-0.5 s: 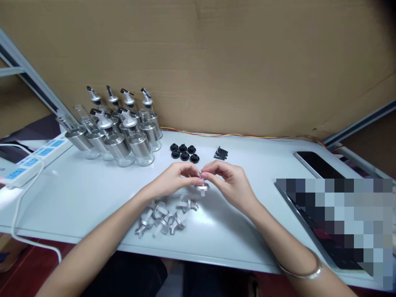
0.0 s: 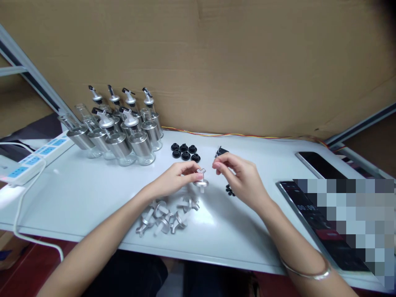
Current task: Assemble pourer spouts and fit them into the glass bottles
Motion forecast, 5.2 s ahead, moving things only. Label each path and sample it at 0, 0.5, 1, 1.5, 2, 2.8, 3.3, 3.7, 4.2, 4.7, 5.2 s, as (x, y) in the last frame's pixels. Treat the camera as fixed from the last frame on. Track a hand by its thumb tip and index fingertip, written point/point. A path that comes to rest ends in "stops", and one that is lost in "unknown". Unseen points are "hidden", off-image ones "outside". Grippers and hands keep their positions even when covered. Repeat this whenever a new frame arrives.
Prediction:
silver pourer spout body: (202, 180) (201, 179) (201, 179) (201, 183) (202, 186) (200, 183) (202, 189) (202, 191) (207, 181) (204, 182) (212, 168)
small black spout cap: (228, 187) (228, 187) (224, 182) (211, 175) (207, 176) (209, 173) (212, 178) (212, 181) (212, 168) (209, 169) hidden
left hand: (204, 176)/(201, 178) (202, 175)/(198, 176) (203, 176)/(199, 177) (206, 180)/(201, 179) (206, 184)/(203, 181) (206, 181)/(202, 178) (208, 187)/(204, 184) (209, 190)/(204, 187) (213, 177)/(206, 176) (210, 177)/(201, 177) (187, 153)/(190, 156)
right hand: (217, 162)/(215, 170) (232, 180)/(229, 187) (227, 179)/(222, 186) (214, 172)/(214, 179) (205, 177)/(210, 178) (207, 177)/(209, 177) (209, 183)/(212, 182) (210, 187)/(215, 186) (211, 170)/(207, 162) (210, 170)/(204, 171) (218, 160)/(217, 161)

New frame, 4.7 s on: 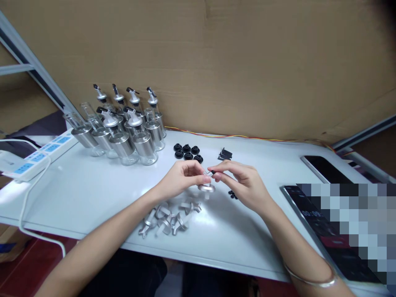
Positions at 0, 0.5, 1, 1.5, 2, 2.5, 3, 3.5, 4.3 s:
silver pourer spout body: (207, 185) (215, 171) (214, 174) (216, 177) (216, 167) (215, 174) (216, 176) (212, 178) (221, 166)
black ribbed stopper: (179, 154) (178, 155) (177, 155) (176, 159) (201, 169) (203, 173) (208, 174) (207, 177) (213, 171)
left hand: (213, 180)/(204, 179) (190, 155)/(192, 158) (175, 157)/(182, 152) (176, 160)/(179, 151) (202, 176)/(203, 158) (205, 182)/(198, 172) (204, 181)/(207, 176) (207, 183)/(207, 182) (212, 179)/(214, 161)
right hand: (213, 173)/(207, 173) (222, 163)/(221, 163) (220, 166)/(222, 167) (215, 168)/(215, 171) (220, 162)/(221, 167) (218, 173)/(219, 172) (218, 174)/(226, 179) (212, 177)/(221, 181) (219, 168)/(217, 166)

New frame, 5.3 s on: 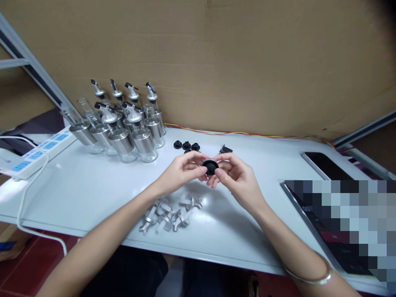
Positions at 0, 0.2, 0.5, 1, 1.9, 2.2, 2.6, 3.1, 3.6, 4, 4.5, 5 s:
silver pourer spout body: hidden hidden hidden hidden (206, 174) (206, 171) (206, 172) (208, 160) (196, 191) (196, 191) (202, 192) (202, 187)
black ribbed stopper: (210, 167) (209, 167) (209, 170) (207, 176) (206, 180) (205, 177) (206, 177) (210, 166) (202, 183) (197, 193) (197, 189) (197, 187)
left hand: (210, 170)/(210, 162) (210, 169)/(207, 162) (213, 174)/(205, 167) (207, 184)/(202, 174) (207, 189)/(201, 178) (205, 181)/(203, 175) (206, 181)/(202, 176) (212, 175)/(207, 160) (205, 168)/(212, 171) (197, 191)/(198, 193) (195, 189)/(197, 192) (189, 190)/(193, 189)
right hand: (213, 168)/(214, 164) (211, 171)/(210, 165) (207, 173)/(212, 168) (208, 184)/(213, 177) (205, 187)/(214, 181) (204, 181)/(214, 177) (204, 181)/(213, 178) (214, 168)/(211, 163) (209, 169)/(208, 170) (198, 189)/(203, 190) (211, 181)/(201, 187) (206, 187)/(204, 189)

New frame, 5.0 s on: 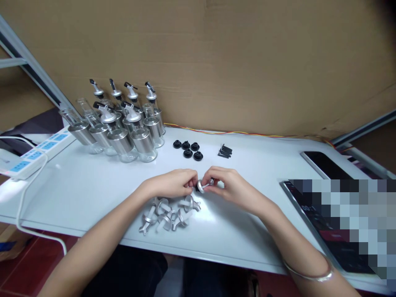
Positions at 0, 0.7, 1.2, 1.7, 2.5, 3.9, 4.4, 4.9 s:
silver pourer spout body: (202, 186) (207, 171) (202, 167) (204, 168) (204, 173) (209, 170) stops
small black spout cap: hidden hidden hidden hidden (208, 163) (209, 157) stops
black ribbed stopper: (197, 186) (204, 178) (200, 174) (200, 174) (199, 179) (204, 178) stops
black flip lever: (223, 156) (223, 156) (223, 156) (224, 161) (218, 159) (214, 159) stops
left hand: (189, 190)/(192, 188) (206, 186)/(205, 174) (202, 179)/(211, 171) (203, 180)/(211, 164) (198, 184)/(209, 153) (207, 185)/(208, 156) stops
right hand: (205, 187)/(203, 189) (211, 168)/(211, 161) (231, 161)/(223, 158) (229, 164)/(225, 162) (218, 164)/(221, 163) (215, 169)/(214, 164) (212, 176)/(211, 162) (217, 168)/(215, 166)

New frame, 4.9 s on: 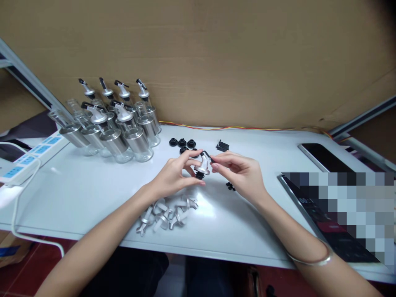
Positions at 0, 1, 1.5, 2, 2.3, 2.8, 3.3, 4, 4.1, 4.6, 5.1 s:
silver pourer spout body: (203, 166) (202, 169) (200, 167) (188, 160) (189, 162) (191, 171) (191, 170) (195, 174) (196, 174) (196, 174) (195, 178)
small black spout cap: (202, 153) (201, 155) (202, 155) (197, 153) (196, 154) (199, 167) stops
black ribbed stopper: (200, 175) (200, 177) (197, 174) (182, 163) (185, 166) (184, 173) hidden hidden hidden hidden hidden
black flip lever: (207, 156) (206, 157) (206, 161) (200, 159) (203, 162) (205, 176) (207, 172) (207, 166) (207, 166) (205, 165) (205, 170)
left hand: (206, 183)/(203, 153) (208, 186)/(202, 156) (202, 181)/(201, 155) (184, 167)/(196, 149) (183, 170)/(196, 155) (197, 175)/(201, 169) (201, 170)/(202, 170) (202, 173)/(204, 162) (202, 173)/(204, 164) (204, 175)/(202, 169) (205, 174)/(203, 167)
right hand: (212, 165)/(210, 163) (209, 176)/(210, 165) (209, 175)/(208, 177) (217, 161)/(210, 159) (210, 173)/(197, 169) (207, 178)/(204, 183) (210, 171)/(202, 173) (208, 169)/(204, 168) (207, 169)/(203, 168) (210, 167)/(203, 168) (207, 170)/(202, 170)

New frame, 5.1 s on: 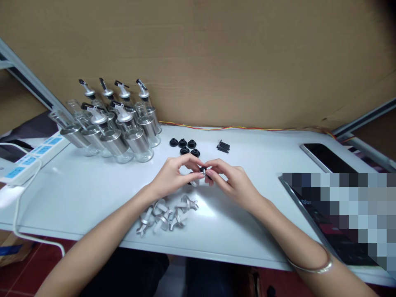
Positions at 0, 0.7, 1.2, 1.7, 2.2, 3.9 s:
silver pourer spout body: (196, 179) (196, 174) (196, 177) (199, 179) (200, 174) (234, 155)
black ribbed stopper: hidden (192, 181) (193, 185) (198, 188) (199, 182) (230, 166)
black flip lever: (205, 171) (203, 164) (203, 166) (201, 166) (201, 161) (240, 143)
left hand: (205, 175)/(203, 168) (202, 167)/(195, 163) (201, 167)/(193, 163) (202, 168)/(192, 168) (202, 163)/(191, 162) unknown
right hand: (208, 171)/(202, 171) (206, 174)/(203, 169) (202, 186)/(204, 170) (209, 180)/(204, 175) (204, 185)/(195, 172) (225, 169)/(228, 155)

